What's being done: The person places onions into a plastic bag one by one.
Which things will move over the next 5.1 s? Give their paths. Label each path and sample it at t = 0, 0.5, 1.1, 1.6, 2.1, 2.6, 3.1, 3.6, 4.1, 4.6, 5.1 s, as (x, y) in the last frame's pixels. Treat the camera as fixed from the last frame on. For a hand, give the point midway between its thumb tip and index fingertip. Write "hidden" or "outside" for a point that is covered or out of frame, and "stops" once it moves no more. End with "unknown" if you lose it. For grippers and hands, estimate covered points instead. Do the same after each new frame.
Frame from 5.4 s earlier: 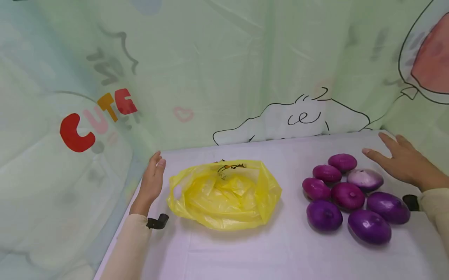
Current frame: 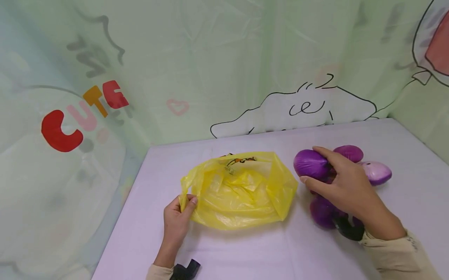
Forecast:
purple onion: (313, 165) (294, 169) (281, 172) (273, 174) (260, 177) (249, 182) (240, 190) (234, 197) (232, 201) (231, 204) (233, 204)
right hand: (317, 164) (300, 167) (285, 169) (277, 171) (263, 175) (253, 180) (245, 189) (240, 195) (238, 200) stops

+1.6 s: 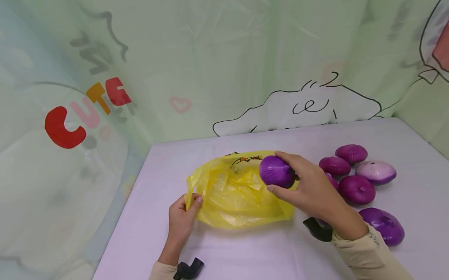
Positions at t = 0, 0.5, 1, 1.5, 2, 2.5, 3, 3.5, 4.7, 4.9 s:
purple onion: (277, 173) (264, 175) (252, 180) (244, 188) (238, 196) (235, 199) (234, 202) stops
right hand: (281, 170) (268, 174) (257, 178) (249, 187) (243, 194) (241, 198) (240, 201) stops

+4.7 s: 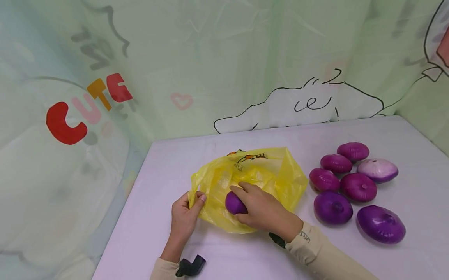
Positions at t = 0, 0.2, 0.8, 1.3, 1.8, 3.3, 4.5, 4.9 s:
purple onion with pale underside: (381, 224) (381, 224) (381, 224) (381, 224) (381, 224) (412, 230) (414, 224) (408, 219)
right hand: (244, 202) (243, 201) (250, 198) (283, 191) (321, 192) (411, 216) (418, 208) (414, 208)

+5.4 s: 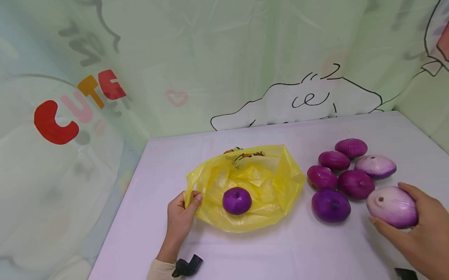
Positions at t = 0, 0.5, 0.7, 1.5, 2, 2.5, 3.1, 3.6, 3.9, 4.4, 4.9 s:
purple onion with pale underside: (392, 207) (380, 203) (375, 199) (360, 191) (351, 187) (343, 184) (324, 179) (306, 176) (294, 176) (278, 177) (266, 179)
right hand: (396, 198) (384, 194) (380, 192) (361, 189) (352, 185) (345, 181) (328, 177) (309, 177) (297, 176) (282, 177) (271, 179)

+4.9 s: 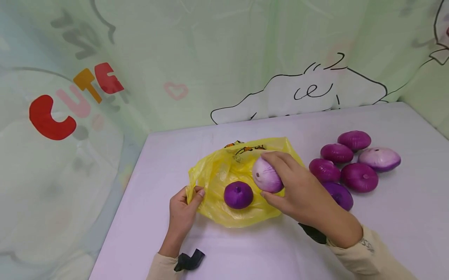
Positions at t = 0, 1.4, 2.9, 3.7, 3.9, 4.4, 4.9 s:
purple onion with pale underside: (268, 174) (253, 183) (256, 180) stops
right hand: (272, 174) (259, 183) (270, 186) (335, 191) (342, 195) (345, 202) (337, 200)

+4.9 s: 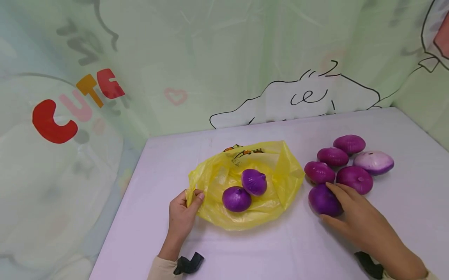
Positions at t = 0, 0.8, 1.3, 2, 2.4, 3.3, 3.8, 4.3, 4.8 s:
dark purple onion: (326, 199) (327, 198) (325, 193) (314, 183) (303, 179) (285, 175) (275, 173) (266, 173) (260, 174)
right hand: (334, 202) (331, 200) (331, 195) (320, 185) (310, 180) (292, 177) (281, 176) (272, 175) (266, 175)

